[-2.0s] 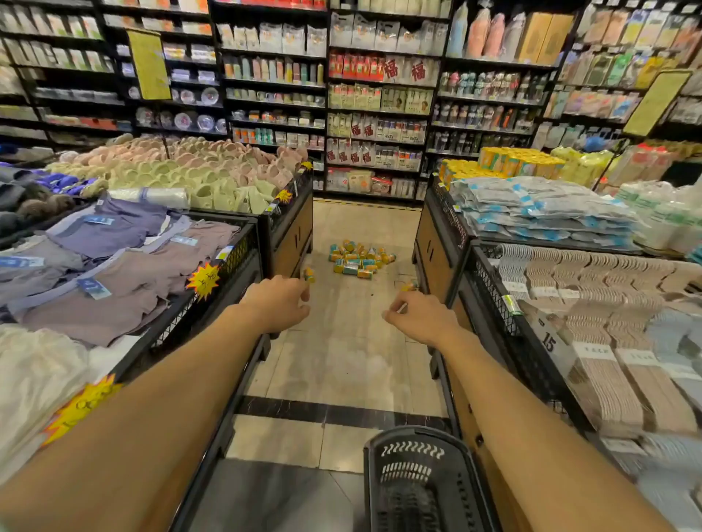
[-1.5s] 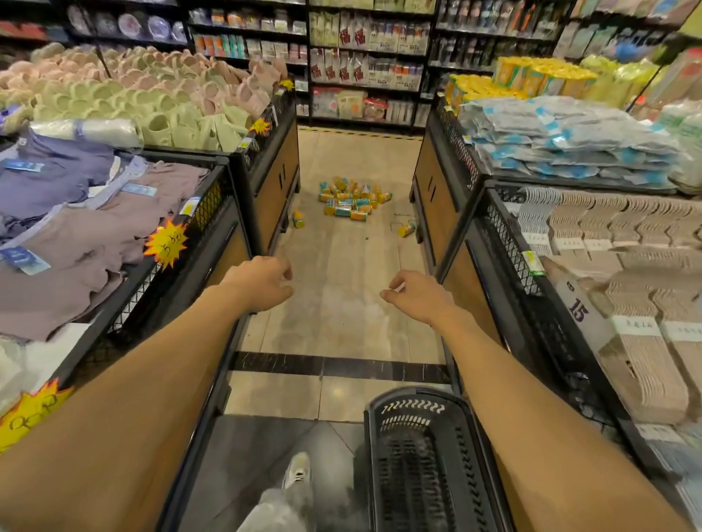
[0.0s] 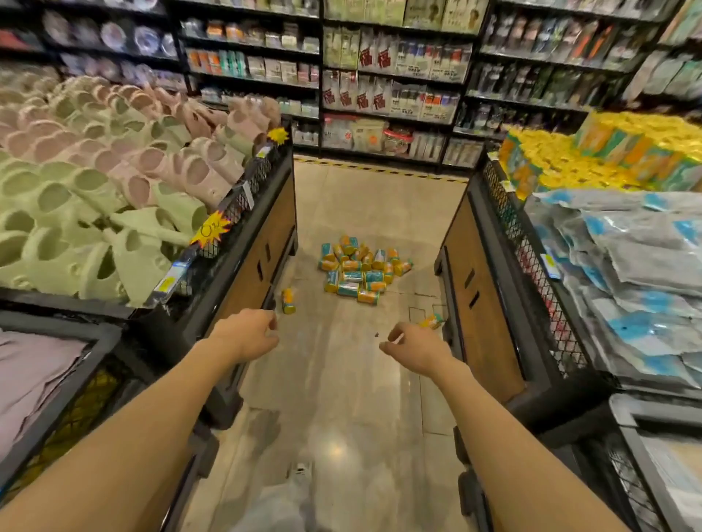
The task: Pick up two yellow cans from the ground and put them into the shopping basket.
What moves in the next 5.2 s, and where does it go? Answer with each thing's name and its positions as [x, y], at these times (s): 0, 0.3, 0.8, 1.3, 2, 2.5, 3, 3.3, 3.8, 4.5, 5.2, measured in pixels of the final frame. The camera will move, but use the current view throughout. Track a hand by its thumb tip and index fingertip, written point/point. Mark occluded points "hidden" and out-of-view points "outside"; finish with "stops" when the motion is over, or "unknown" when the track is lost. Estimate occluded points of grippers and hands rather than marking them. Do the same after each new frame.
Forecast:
yellow can with teal band: [288, 299] [288, 299] [288, 299] [288, 299] [288, 299] [288, 299] [288, 299] [290, 300] [290, 300] [300, 281] [315, 188]
teal can with yellow lid: [332, 281] [332, 281] [332, 281] [332, 281] [332, 281] [332, 281] [332, 281] [332, 281] [330, 281] [328, 272] [349, 191]
left hand: [278, 339]/[274, 332] [292, 282]/[289, 279] [306, 234]/[301, 235] [304, 198]/[301, 201] [300, 193]/[298, 199] [308, 227]/[302, 234] [299, 281]/[291, 283] [295, 294]/[281, 293] [299, 296]/[284, 298] [306, 279]/[297, 278] [323, 187]/[314, 184]
right hand: [380, 342]/[391, 340] [370, 282]/[381, 284] [365, 224]/[374, 228] [354, 198]/[361, 203] [341, 194]/[348, 199] [336, 224]/[342, 226] [330, 266]/[338, 266] [329, 273]/[337, 274] [323, 277]/[336, 275] [321, 271]/[330, 266] [341, 188]/[351, 185]

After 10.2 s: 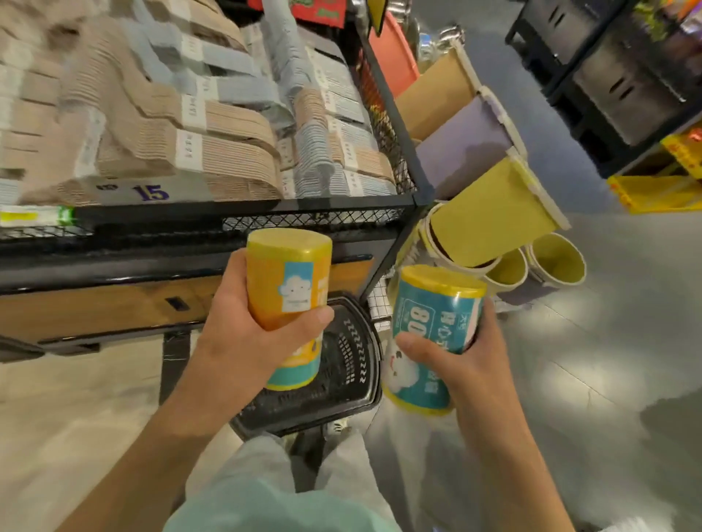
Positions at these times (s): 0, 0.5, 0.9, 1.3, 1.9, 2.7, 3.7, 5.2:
yellow can with teal band: [288, 307] [290, 295] [262, 328] [269, 349] [270, 358] [262, 358] [259, 357] [231, 352]
teal can with yellow lid: [431, 339] [371, 305] [320, 317] [315, 346] [312, 357] [317, 362] [291, 361] [250, 350]
left hand: [333, 319]/[293, 259] [310, 316]/[272, 292] [279, 334]/[254, 321] [281, 351]/[263, 342] [280, 359]/[259, 355] [269, 364]/[246, 357] [262, 365]/[244, 360] [181, 359]/[172, 350]
right hand: [398, 348]/[435, 297] [348, 315]/[365, 278] [302, 325]/[317, 299] [299, 350]/[314, 330] [298, 358]/[311, 344] [304, 362]/[314, 349] [279, 362]/[294, 352] [235, 330]/[236, 319]

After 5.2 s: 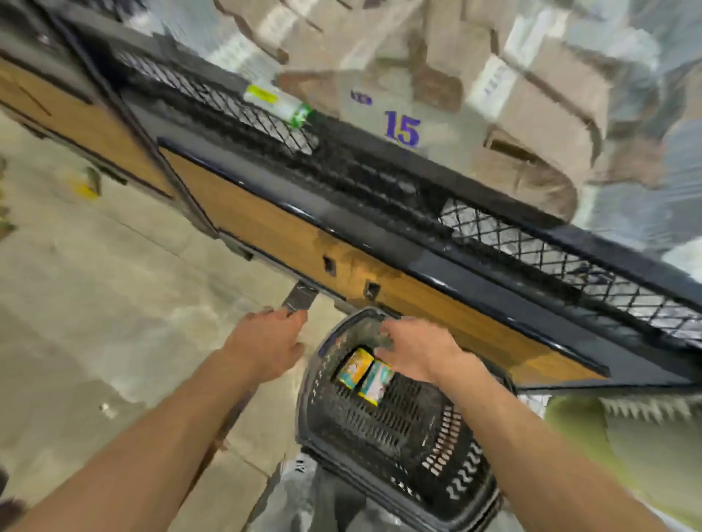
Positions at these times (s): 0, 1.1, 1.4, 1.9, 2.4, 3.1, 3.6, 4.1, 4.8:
left hand: [304, 338]/[300, 319] outside outside outside outside outside outside outside outside
right hand: [376, 347]/[382, 332] outside outside outside outside outside outside outside outside

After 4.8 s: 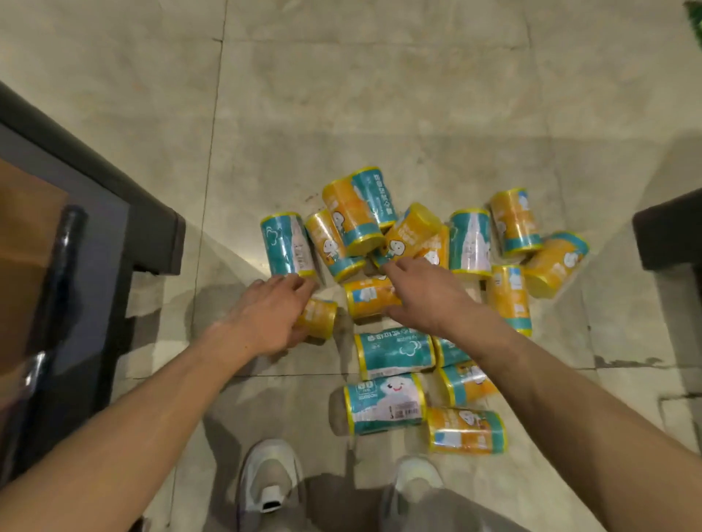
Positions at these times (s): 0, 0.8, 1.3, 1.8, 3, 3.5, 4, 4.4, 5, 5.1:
yellow can with teal band: [313, 318] [311, 322] [308, 310] [293, 296] hidden hidden hidden hidden hidden hidden
yellow can with teal band: [375, 296] [366, 298] [369, 302] [436, 269] hidden hidden hidden hidden hidden hidden
left hand: [316, 331]/[316, 285] [313, 350]/[319, 298] [318, 334]/[316, 286] [291, 345]/[299, 242] unknown
right hand: [381, 306]/[382, 269] [373, 314]/[364, 277] [362, 325]/[359, 280] [439, 319]/[421, 218] unknown

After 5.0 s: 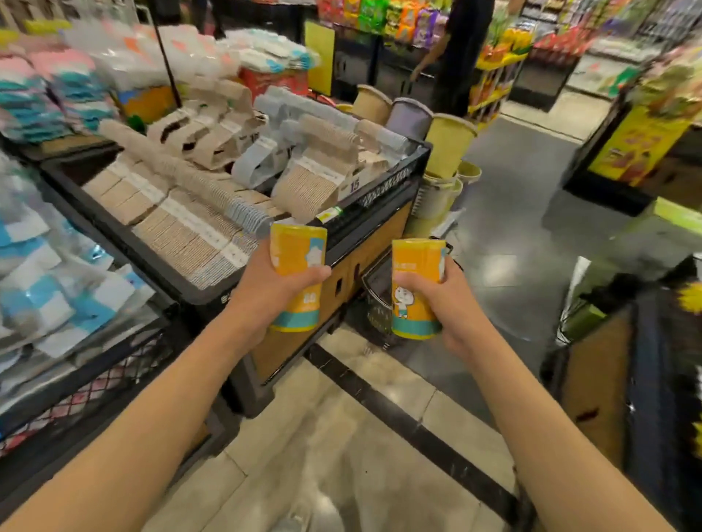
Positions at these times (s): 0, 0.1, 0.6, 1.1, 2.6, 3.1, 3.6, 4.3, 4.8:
yellow can with teal band: [297, 277] [319, 255] [416, 211] [502, 186] [435, 174] [421, 228] [401, 287] [393, 298] [393, 300]
yellow can with teal band: [417, 289] [433, 274] [512, 247] [575, 216] [461, 166] [440, 205] [428, 255] [416, 275] [413, 278]
left hand: [330, 267]/[301, 239] [350, 246]/[325, 224] [442, 209]/[425, 195] [524, 184]/[509, 173] [441, 166]/[426, 169] [425, 221]/[413, 225] [404, 276]/[389, 289] [397, 293]/[383, 298] [396, 298]/[384, 299]
right hand: [393, 278]/[409, 263] [409, 258]/[428, 249] [494, 232]/[511, 230] [560, 203]/[572, 204] [453, 165]/[451, 164] [434, 205]/[430, 205] [421, 257]/[421, 253] [408, 276]/[408, 273] [406, 280]/[406, 275]

